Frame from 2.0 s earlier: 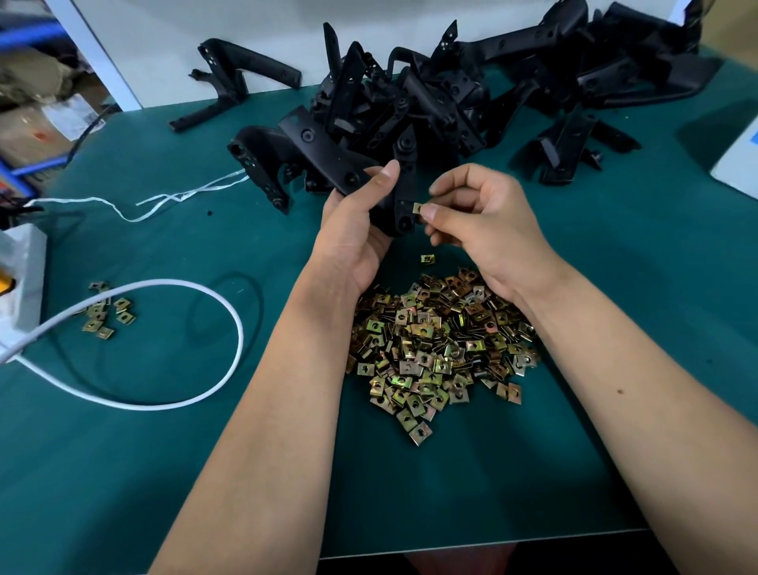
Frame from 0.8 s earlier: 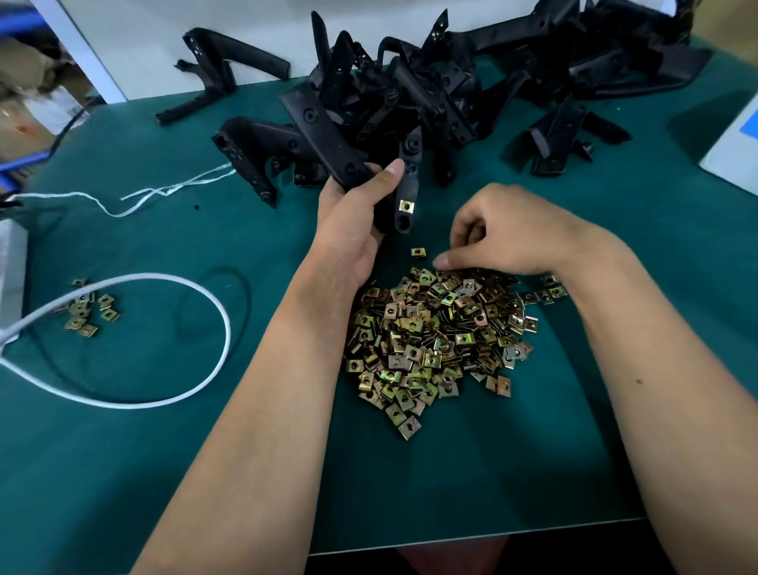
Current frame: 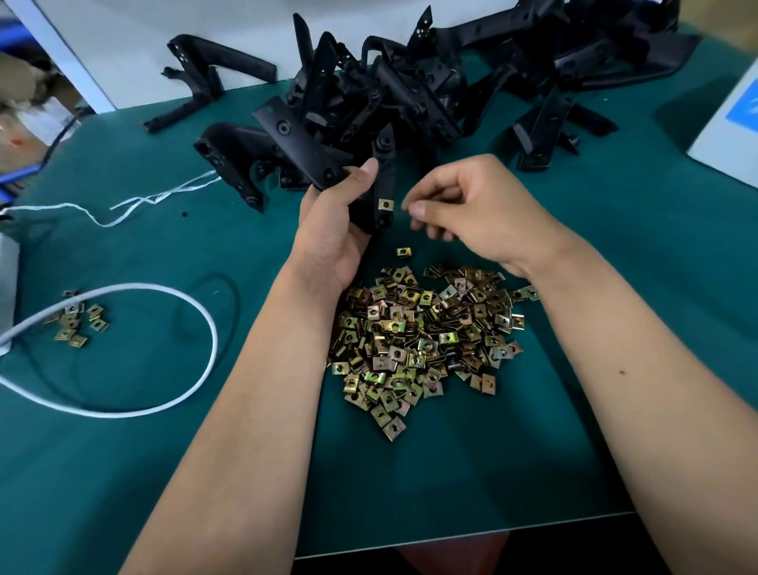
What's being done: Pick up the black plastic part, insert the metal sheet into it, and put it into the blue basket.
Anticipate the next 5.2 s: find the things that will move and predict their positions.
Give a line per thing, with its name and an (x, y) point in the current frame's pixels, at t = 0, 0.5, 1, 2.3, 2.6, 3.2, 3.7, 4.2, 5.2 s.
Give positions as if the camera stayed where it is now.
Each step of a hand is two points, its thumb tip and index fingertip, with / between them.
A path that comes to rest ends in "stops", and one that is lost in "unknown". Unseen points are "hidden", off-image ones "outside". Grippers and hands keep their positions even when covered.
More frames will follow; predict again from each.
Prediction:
black plastic bracket: (329, 171) (325, 170) (339, 174) (358, 183) (357, 178) outside outside hidden hidden
black plastic bracket: (233, 146) (233, 146) (233, 146) (233, 146) (233, 146) (233, 146) hidden hidden (269, 162)
brass metal clip: (386, 205) (382, 202) (391, 211) (402, 229) (402, 224) hidden hidden hidden hidden
left hand: (381, 174)/(368, 172) (376, 171)/(369, 168) (387, 180)/(379, 173) (404, 196)/(389, 187) (404, 192)/(374, 180) outside outside outside (259, 157)/(240, 164)
right hand: (414, 214)/(407, 212) (418, 195)/(414, 179) (422, 185)/(409, 167) (417, 199)/(423, 173) (415, 180)/(429, 165) outside outside outside (326, 169)/(316, 121)

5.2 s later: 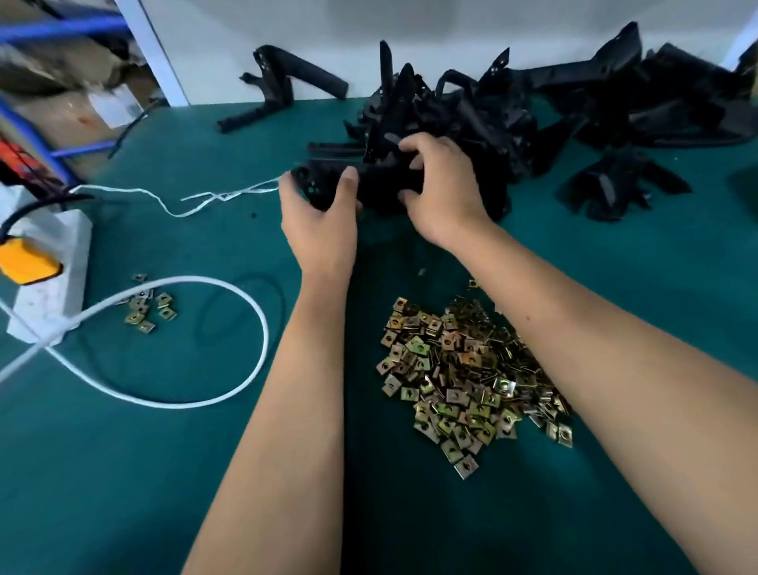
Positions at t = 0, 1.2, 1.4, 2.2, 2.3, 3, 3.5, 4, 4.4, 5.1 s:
black plastic bracket: (361, 181) (399, 190) (416, 196) (425, 199) (424, 199) (436, 202) (434, 199) (427, 198) (425, 196) (433, 198)
brass metal clip: hidden hidden (473, 256) (482, 231) (482, 231) (476, 228) (476, 228) hidden hidden (480, 221)
left hand: (347, 174)/(325, 178) (406, 183)/(394, 193) (444, 210)/(416, 194) (446, 211)/(434, 191) (446, 212)/(434, 189) (460, 219)/(449, 197) (458, 217)/(447, 196) (451, 214)/(440, 194) (448, 212)/(437, 193) (456, 219)/(453, 196)
right hand: (401, 192)/(399, 145) (461, 283)/(457, 282) (478, 242)/(467, 244) (479, 249)/(479, 216) (480, 243)/(480, 218) (477, 228)/(475, 227) (476, 236)/(468, 239) (475, 225)/(481, 247) (481, 245)/(470, 235) (483, 225)/(484, 215)

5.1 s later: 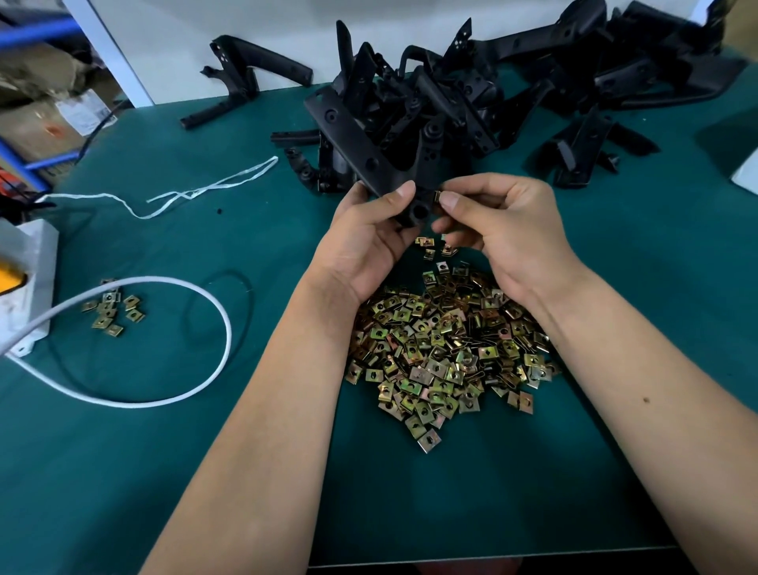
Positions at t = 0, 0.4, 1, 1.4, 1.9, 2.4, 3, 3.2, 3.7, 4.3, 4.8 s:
black plastic bracket: (381, 177) (381, 177) (379, 177) (385, 179) (394, 173) (336, 177) (356, 183) (361, 174) (364, 191) (366, 181) (372, 184)
brass metal clip: (437, 197) (436, 196) (436, 192) (435, 200) (440, 196) (391, 197) (409, 217) (398, 225) (400, 222) (401, 217) (408, 222)
left hand: (413, 197)/(411, 174) (412, 196)/(412, 176) (412, 196)/(408, 176) (420, 201)/(416, 181) (433, 200)/(412, 175) (380, 173)/(375, 160) (403, 188)/(395, 181) (408, 201)/(373, 176) (399, 221)/(371, 200) (402, 188)/(410, 186) (410, 191)/(419, 189)
right hand: (441, 201)/(440, 190) (443, 202)/(442, 191) (446, 195)/(439, 194) (443, 204)/(438, 208) (449, 195)/(445, 206) (442, 243)/(438, 245) (452, 195)/(448, 191) (453, 198)/(448, 187) (452, 208)/(447, 200) (443, 202)/(440, 190) (446, 200)/(442, 190)

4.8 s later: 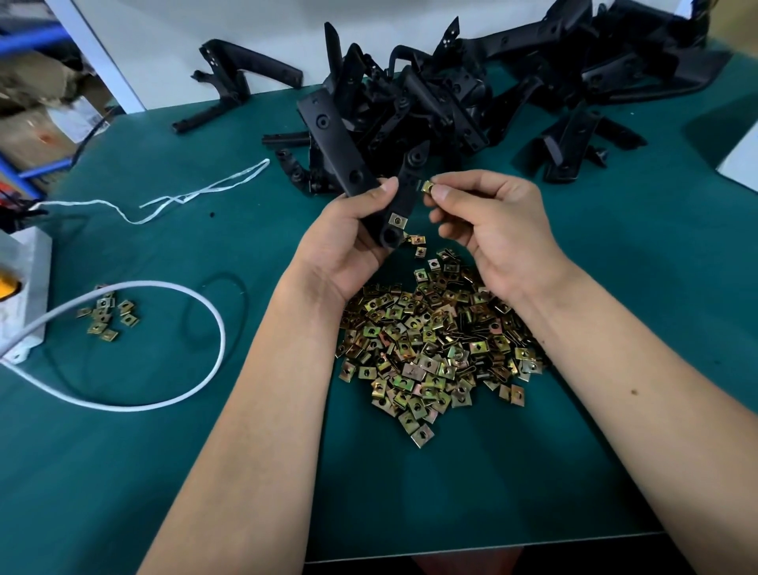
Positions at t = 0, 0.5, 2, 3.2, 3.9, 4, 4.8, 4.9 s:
black plastic bracket: (361, 184) (368, 186) (359, 183) outside outside outside hidden hidden
brass metal clip: (398, 221) (403, 225) (409, 208) hidden hidden hidden hidden hidden
brass metal clip: (428, 186) (428, 192) (415, 167) hidden hidden hidden hidden hidden
left hand: (399, 190)/(408, 188) (408, 194)/(410, 192) (405, 182)/(393, 180) outside outside outside (586, 173)/(582, 156) (457, 165)/(453, 154)
right hand: (434, 197)/(431, 188) (432, 200)/(441, 176) (416, 217)/(413, 219) outside outside outside (578, 224)/(582, 214) (483, 219)/(481, 191)

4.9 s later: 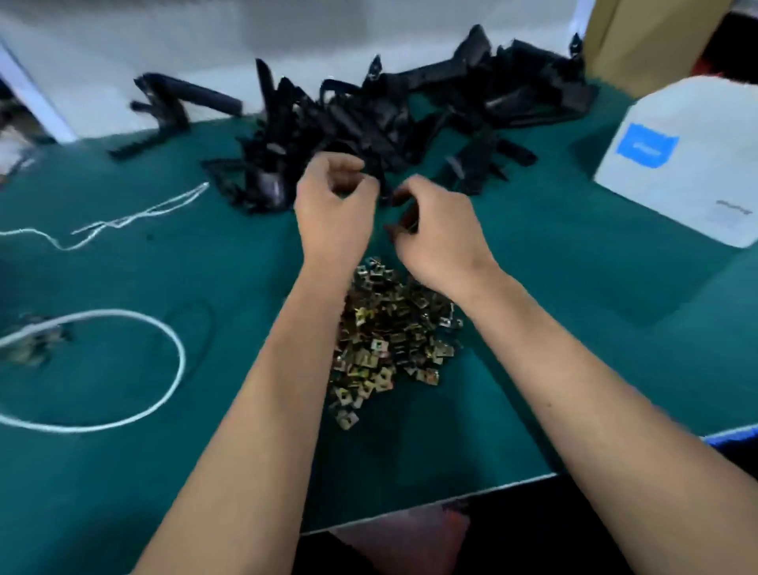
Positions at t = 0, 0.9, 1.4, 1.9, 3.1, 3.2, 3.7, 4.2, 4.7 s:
black plastic bracket: hidden (298, 172) (211, 187) (271, 197) (283, 199) (283, 199) (290, 200) (304, 201) (282, 197)
brass metal clip: hidden hidden hidden hidden (349, 206) (346, 210) (346, 212) (351, 213) (332, 211)
left hand: (367, 182)/(362, 173) (285, 205)/(278, 166) (222, 182)/(239, 187) (314, 207)/(293, 187) (321, 207)/(313, 191) (321, 207)/(313, 193) (325, 209)/(320, 193) (339, 214)/(331, 196) (317, 208)/(306, 190)
right hand: (393, 227)/(391, 204) (320, 114)/(333, 145) (319, 210)/(323, 208) (361, 200)/(361, 210) (350, 216)/(353, 204) (350, 217)/(350, 206) (348, 216)/(346, 206) (350, 216)/(356, 194) (361, 211)/(364, 201)

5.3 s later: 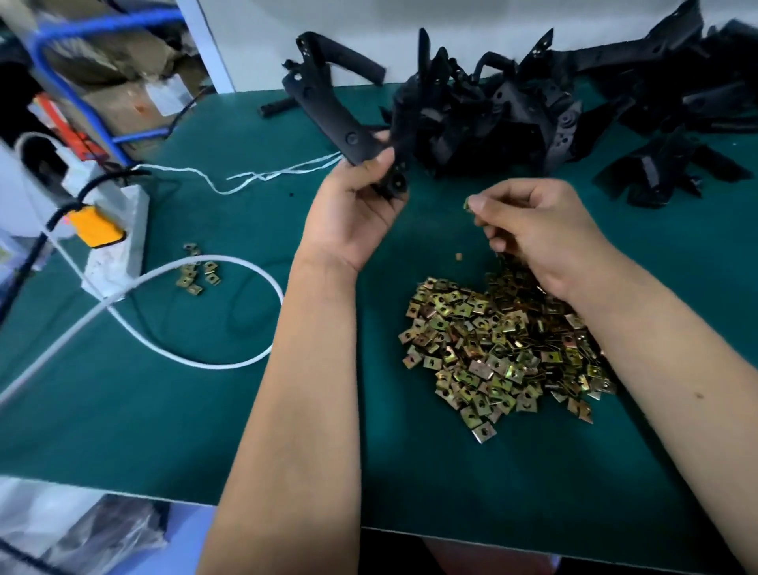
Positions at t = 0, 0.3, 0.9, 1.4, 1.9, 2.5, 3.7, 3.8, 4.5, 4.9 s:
black plastic bracket: (364, 149) (218, 169) (335, 157) (433, 177) (450, 174) (458, 174) (458, 178) (457, 178) (477, 186) (464, 176)
brass metal clip: (469, 205) (393, 221) (252, 251) stops
left hand: (399, 167)/(393, 148) (262, 174)/(247, 155) (382, 168)/(362, 153) (468, 195)/(459, 176) (480, 196)/(476, 176) (490, 192)/(487, 175) (492, 191)/(487, 175) (492, 191)/(487, 174) (507, 201)/(505, 189) (501, 187)/(488, 176)
right hand: (469, 205)/(470, 212) (283, 238)/(291, 238) (442, 205)/(435, 208) (498, 261)/(499, 254) (526, 209)/(524, 198) (532, 197)/(520, 207) (530, 200)/(518, 215) (530, 201)/(518, 216) (525, 205)/(521, 223) (531, 183)/(516, 199)

